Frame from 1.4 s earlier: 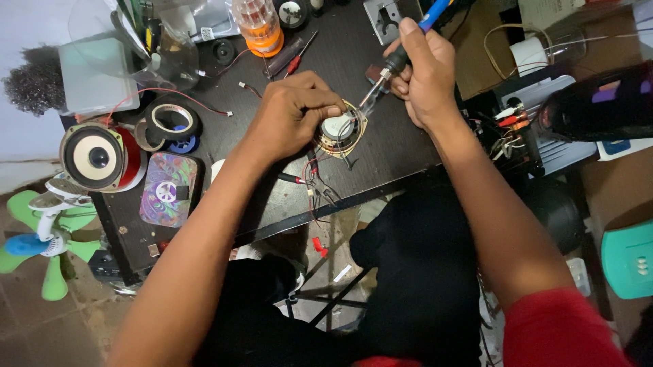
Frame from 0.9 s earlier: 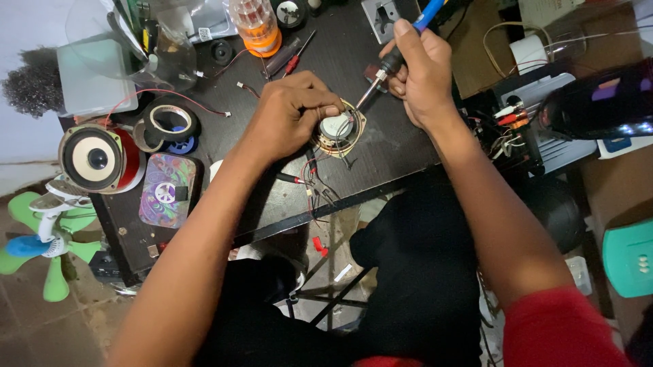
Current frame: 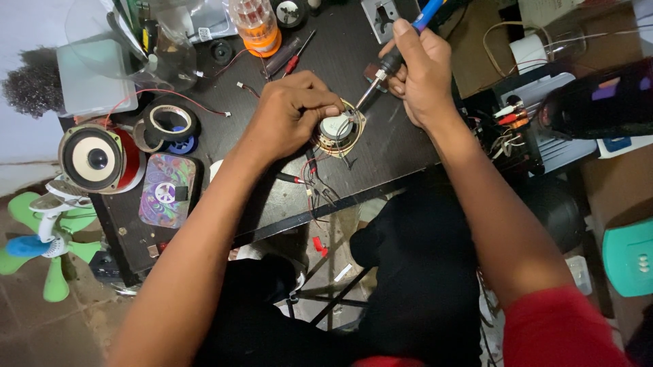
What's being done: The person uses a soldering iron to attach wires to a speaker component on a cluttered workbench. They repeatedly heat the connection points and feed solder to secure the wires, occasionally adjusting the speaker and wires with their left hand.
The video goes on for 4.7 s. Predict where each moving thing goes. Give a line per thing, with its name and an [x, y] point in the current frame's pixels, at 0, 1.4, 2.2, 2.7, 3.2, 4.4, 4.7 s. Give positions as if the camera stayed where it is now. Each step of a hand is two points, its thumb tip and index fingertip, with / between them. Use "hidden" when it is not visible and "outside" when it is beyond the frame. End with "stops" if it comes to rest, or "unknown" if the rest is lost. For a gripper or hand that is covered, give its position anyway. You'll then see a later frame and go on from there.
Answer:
blue-handled soldering iron: [395, 59] [400, 56] [420, 33] [416, 25] [430, 37] [400, 122] [396, 121]
thin wires with small red connector: [342, 123] [344, 122] [339, 131] [337, 127] [341, 125] [353, 171] [352, 171]
left hand: [336, 105]/[346, 106] [334, 102]/[341, 102] [343, 135]/[337, 127] [342, 128]/[341, 127] [346, 129]/[343, 130] [350, 196]/[338, 180] [349, 195]/[336, 179]
right hand: [400, 24]/[386, 56] [407, 22]/[390, 53] [437, 6]/[406, 32] [435, 1]/[396, 19] [457, 12]/[410, 29] [378, 171]/[411, 114] [371, 171]/[405, 114]

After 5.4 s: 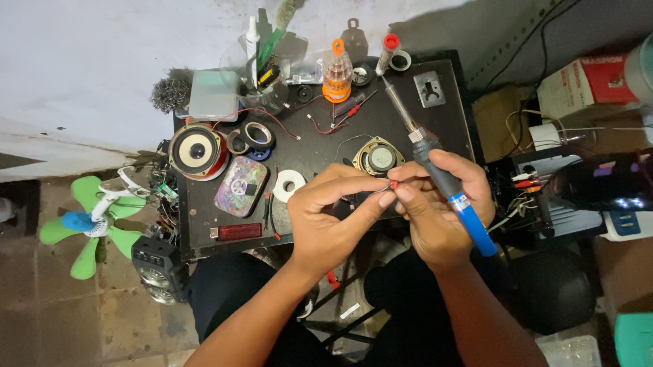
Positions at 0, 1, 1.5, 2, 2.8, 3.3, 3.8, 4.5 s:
blue-handled soldering iron: [431, 160] [424, 157] [430, 151] [425, 152] [450, 145] [499, 162] [494, 160] [490, 160]
left hand: [392, 195]/[385, 183] [388, 188]/[380, 177] [387, 184]/[387, 173] [388, 183]/[380, 169] [384, 184]/[374, 161] [384, 188]/[375, 165] stops
right hand: [402, 188]/[438, 154] [392, 189]/[425, 151] [405, 175]/[431, 142] [402, 174]/[422, 137] [450, 160]/[455, 128] [544, 162]/[493, 147] [533, 156]/[487, 147] [527, 156]/[483, 146]

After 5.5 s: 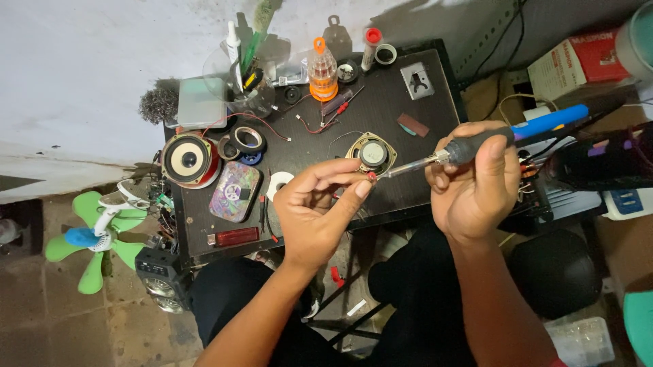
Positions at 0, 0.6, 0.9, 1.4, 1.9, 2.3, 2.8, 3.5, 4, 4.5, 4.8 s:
right hand: [504, 138]/[461, 134] [504, 139]/[463, 134] [507, 138]/[462, 133] [508, 138]/[464, 132] [510, 138]/[466, 134] [507, 138]/[465, 132] [503, 138]/[460, 134] [516, 132]/[472, 128] [518, 134]/[473, 130] [514, 140]/[473, 131] [505, 145]/[470, 129]

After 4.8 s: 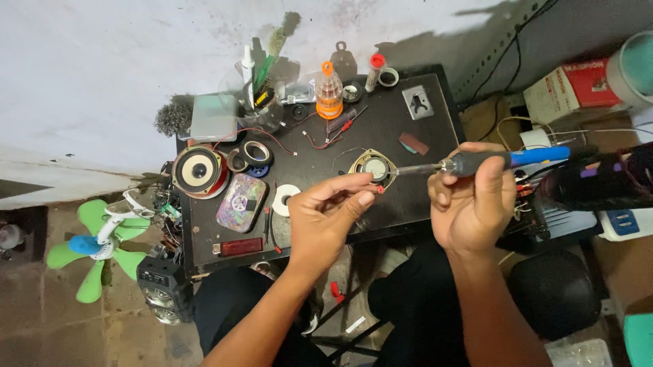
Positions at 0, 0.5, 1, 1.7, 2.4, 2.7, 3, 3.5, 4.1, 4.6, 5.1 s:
blue-handled soldering iron: [474, 163] [435, 168] [426, 173] [432, 171] [426, 173] [425, 173] [457, 171] [462, 177] [459, 176] stops
thin wires with small red connector: [379, 189] [378, 195] [382, 200] [385, 194] [380, 192] [379, 192] [373, 198] [374, 204] stops
left hand: [370, 193]/[367, 173] [370, 200]/[364, 173] [375, 202]/[374, 176] [388, 205]/[375, 179] [383, 199]/[369, 181] [385, 201]/[366, 177] [381, 205]/[353, 166] [375, 205]/[329, 156] [378, 208]/[329, 160] stops
right hand: [501, 161]/[468, 146] [415, 191]/[430, 168] [389, 208]/[417, 181] [391, 199]/[424, 176] [393, 198]/[419, 178] [395, 199]/[418, 178] [468, 190]/[465, 150] [491, 164]/[457, 168] [485, 164]/[451, 171] stops

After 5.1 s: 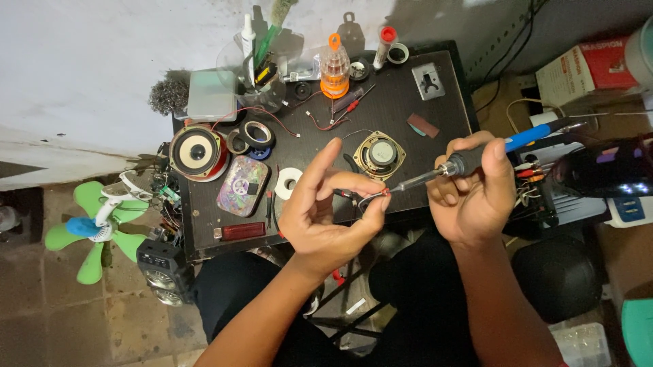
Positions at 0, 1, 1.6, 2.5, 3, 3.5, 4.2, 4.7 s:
blue-handled soldering iron: [469, 160] [474, 160] [475, 161] [474, 160] [475, 161] [497, 146] [510, 132] [496, 138]
thin wires with small red connector: [385, 192] [385, 190] [385, 192] [386, 192] [388, 193] [387, 178] [385, 159] [384, 159]
left hand: [385, 195]/[333, 141] [385, 194]/[335, 140] [384, 194]/[334, 140] [385, 192]/[336, 138] [386, 194]/[336, 138] [386, 181]/[348, 127] [392, 165]/[383, 133] [391, 162]/[386, 141]
right hand: [498, 146]/[461, 151] [505, 146]/[465, 152] [506, 147]/[467, 152] [503, 148]/[464, 152] [503, 148]/[466, 153] [532, 142]/[498, 132] [545, 131]/[514, 113] [521, 133]/[496, 120]

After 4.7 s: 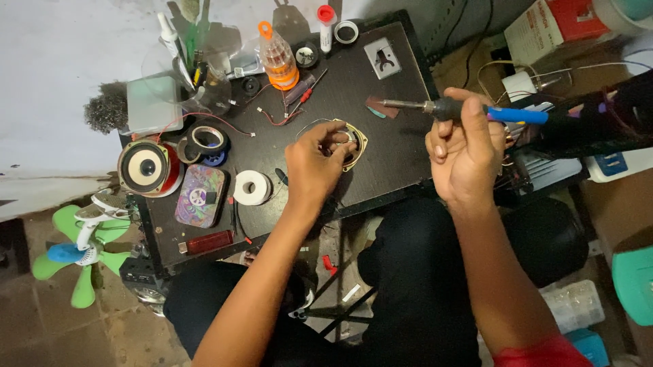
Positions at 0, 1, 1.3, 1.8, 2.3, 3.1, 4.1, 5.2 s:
blue-handled soldering iron: [453, 109] [413, 153] [407, 161] [401, 171] stops
left hand: [356, 147]/[347, 125] [340, 142]/[342, 133] [338, 143]/[341, 136] stops
right hand: [476, 100]/[451, 90] [410, 154]/[404, 139] [403, 166]/[399, 143] [400, 178]/[394, 152] stops

